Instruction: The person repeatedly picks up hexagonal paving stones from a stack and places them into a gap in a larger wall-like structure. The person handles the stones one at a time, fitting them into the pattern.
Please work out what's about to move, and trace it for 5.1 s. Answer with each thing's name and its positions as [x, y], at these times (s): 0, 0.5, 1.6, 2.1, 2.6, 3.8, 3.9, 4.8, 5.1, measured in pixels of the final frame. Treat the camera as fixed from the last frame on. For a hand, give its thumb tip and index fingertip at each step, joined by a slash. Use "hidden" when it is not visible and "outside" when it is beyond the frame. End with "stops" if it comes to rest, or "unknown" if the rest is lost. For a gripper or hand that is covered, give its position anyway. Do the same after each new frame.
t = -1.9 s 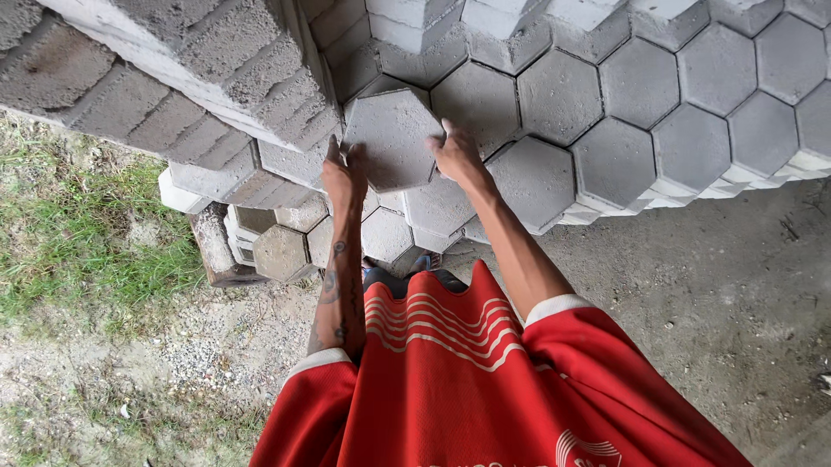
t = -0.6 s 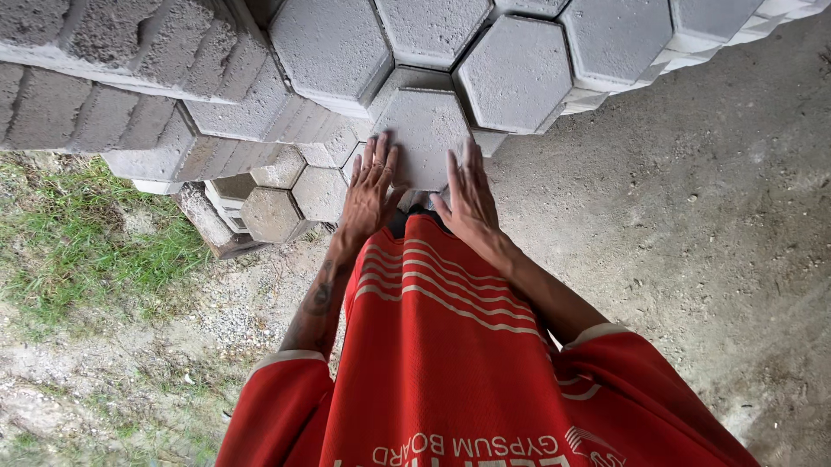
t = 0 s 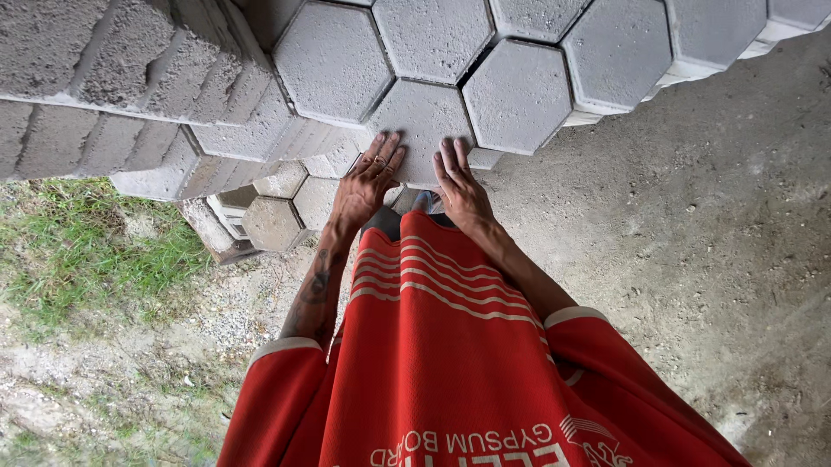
gray hexagonal paving stone: hidden hidden outside outside outside [312, 239] [333, 250] [352, 160] [356, 154]
left hand: [402, 182]/[406, 150] [400, 186]/[403, 150] outside outside outside [273, 258]/[258, 229] [301, 267]/[291, 238] [335, 171]/[320, 151] [335, 172]/[335, 167]

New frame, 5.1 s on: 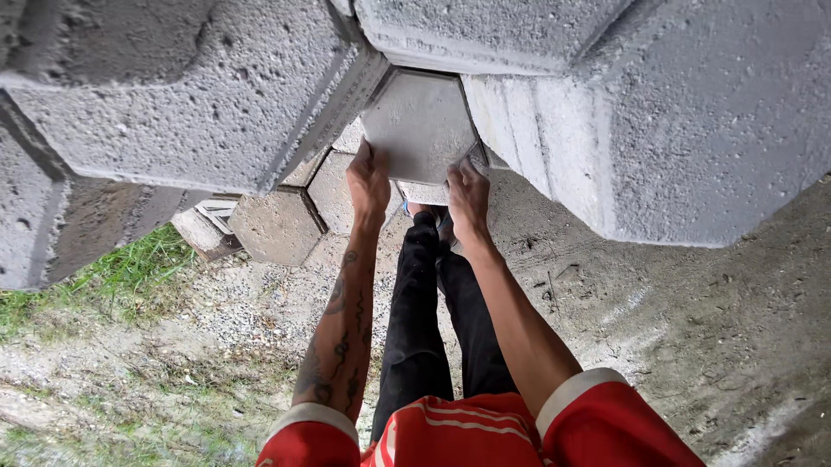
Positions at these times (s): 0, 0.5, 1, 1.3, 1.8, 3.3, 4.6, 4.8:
gray hexagonal paving stone: [418, 127] [416, 117] [418, 104] stops
left hand: [382, 159]/[380, 148] [381, 148]/[379, 136] [421, 317]/[423, 309] [369, 416]/[392, 401] outside unknown
right hand: [448, 167]/[459, 151] [458, 159]/[464, 148] [476, 288]/[473, 268] [495, 449]/[479, 430] outside unknown

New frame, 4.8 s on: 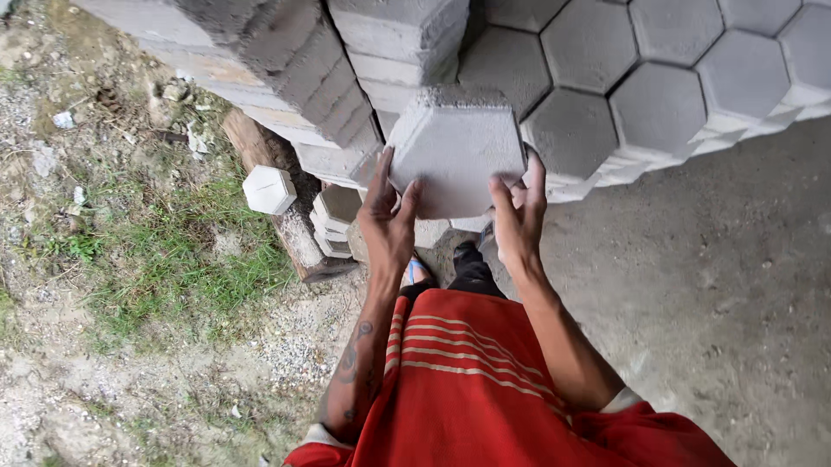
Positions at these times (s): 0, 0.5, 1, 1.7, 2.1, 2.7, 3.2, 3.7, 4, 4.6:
gray hexagonal paving stone: [457, 153] [463, 213] [464, 181] [465, 173] stops
gray hexagonal paving stone: [396, 16] [396, 16] [396, 16] [396, 16] [396, 16] [396, 16] [396, 16] outside outside outside
left hand: [418, 183]/[388, 148] [443, 202]/[432, 191] [451, 173]/[441, 161] [446, 183]/[461, 169] [443, 187]/[461, 167] [425, 231]/[415, 222] [420, 197]/[420, 189] [414, 63]/[365, 33] [373, 41]/[332, 30] [364, 33]/[332, 26]
right hand: [498, 178]/[528, 150] [483, 217]/[499, 212] [483, 187]/[498, 179] [471, 198]/[469, 172] [474, 198]/[470, 169] [483, 238]/[488, 227] [464, 186]/[465, 180] outside [443, 43]/[468, 31] outside

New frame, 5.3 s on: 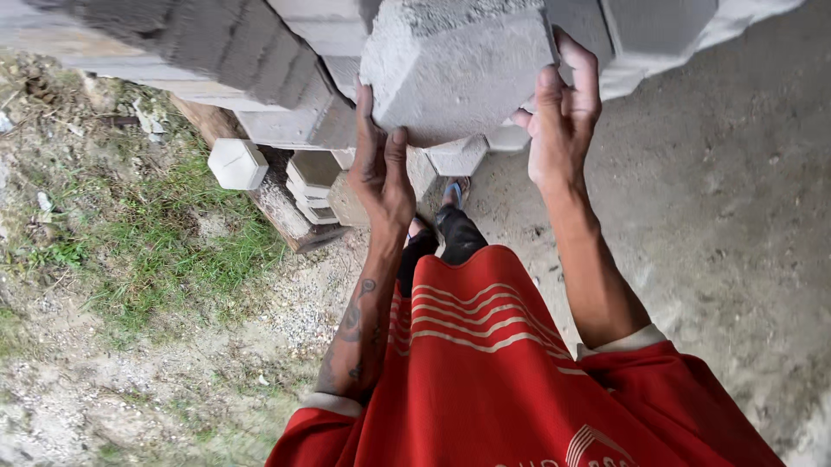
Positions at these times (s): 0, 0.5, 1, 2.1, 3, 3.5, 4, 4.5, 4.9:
gray hexagonal paving stone: [457, 67] [466, 172] [446, 134] [447, 116] [443, 108] stops
left hand: [396, 132]/[361, 92] [438, 172]/[425, 155] [426, 131]/[410, 119] [430, 143]/[440, 116] [436, 151]/[428, 138] [333, 62]/[308, 32] [318, 50]/[285, 44] [302, 17]/[319, 44] [321, 45]/[277, 18]
right hand: [547, 73]/[551, 35] [502, 164]/[511, 157] [472, 123]/[483, 119] [456, 144]/[456, 120] [457, 141]/[457, 125] outside outside outside outside

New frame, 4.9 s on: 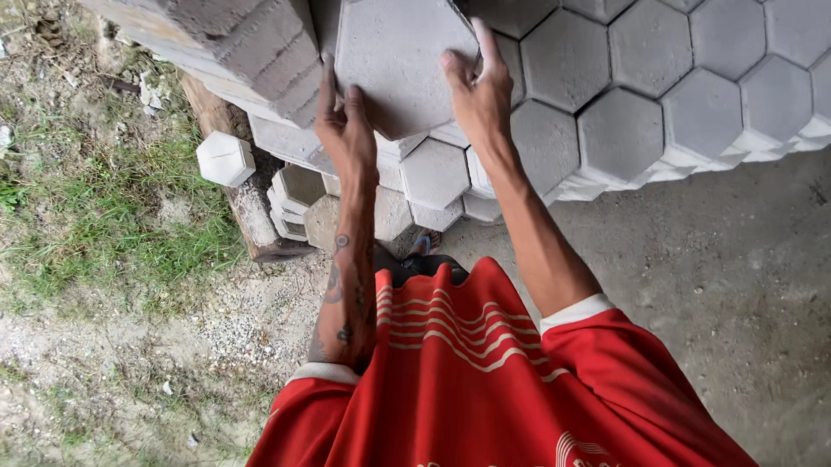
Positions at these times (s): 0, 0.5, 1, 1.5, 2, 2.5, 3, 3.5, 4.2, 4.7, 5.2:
gray hexagonal paving stone: [403, 62] [459, 201] [447, 191] [443, 186] [446, 169] [448, 165] [448, 158] stops
gray hexagonal paving stone: hidden hidden hidden hidden [359, 86] [359, 86] [359, 86] [379, 32] [392, 68] [432, 127] [471, 207]
left hand: [355, 89]/[326, 58] [424, 205]/[417, 184] [426, 183]/[416, 170] [421, 226]/[432, 190] [421, 202]/[436, 173] [423, 199]/[429, 165] [372, 146]/[374, 135] [358, 92]/[335, 79] [349, 93]/[342, 90] [387, 152]/[374, 134] [432, 208]/[429, 194]
right hand: [448, 56]/[475, 19] [490, 211]/[499, 201] [472, 196]/[482, 195] [441, 230]/[444, 196] [449, 209]/[445, 175] [447, 206]/[445, 168] [463, 91]/[462, 91] [413, 30]/[440, 40] [405, 16]/[425, 6] [491, 96]/[489, 82] [515, 208]/[525, 195]

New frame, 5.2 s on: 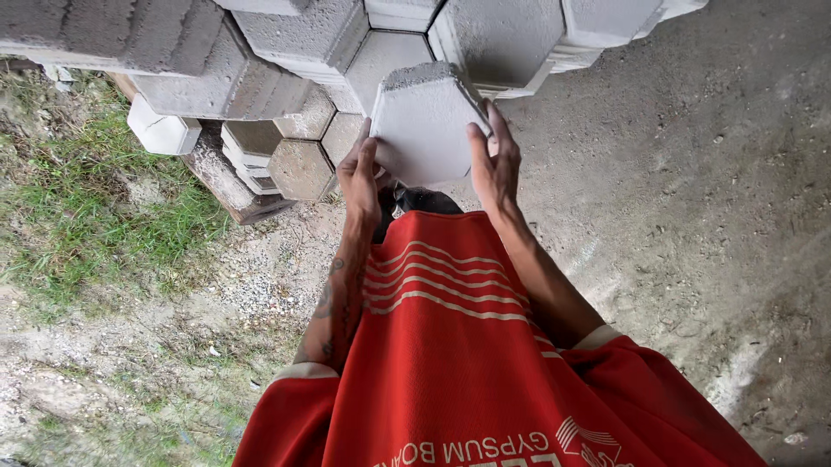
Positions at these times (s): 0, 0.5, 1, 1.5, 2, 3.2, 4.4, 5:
gray hexagonal paving stone: [426, 126] [396, 108] [397, 108] [396, 78] [395, 78] [360, 78] stops
gray hexagonal paving stone: hidden hidden outside outside outside outside [428, 106] [404, 115]
left hand: [373, 141]/[368, 122] [357, 83]/[352, 87] [373, 160]/[375, 114] [378, 126]/[373, 85] [381, 127]/[374, 86] [208, 51]/[204, 42] [368, 144]/[365, 123] [358, 107]/[349, 95]
right hand: [474, 119]/[486, 96] [428, 110]/[443, 102] [405, 174]/[407, 127] [409, 130]/[406, 89] [411, 133]/[405, 90] [286, 35]/[304, 36] [507, 107]/[493, 89] [451, 109]/[458, 102]

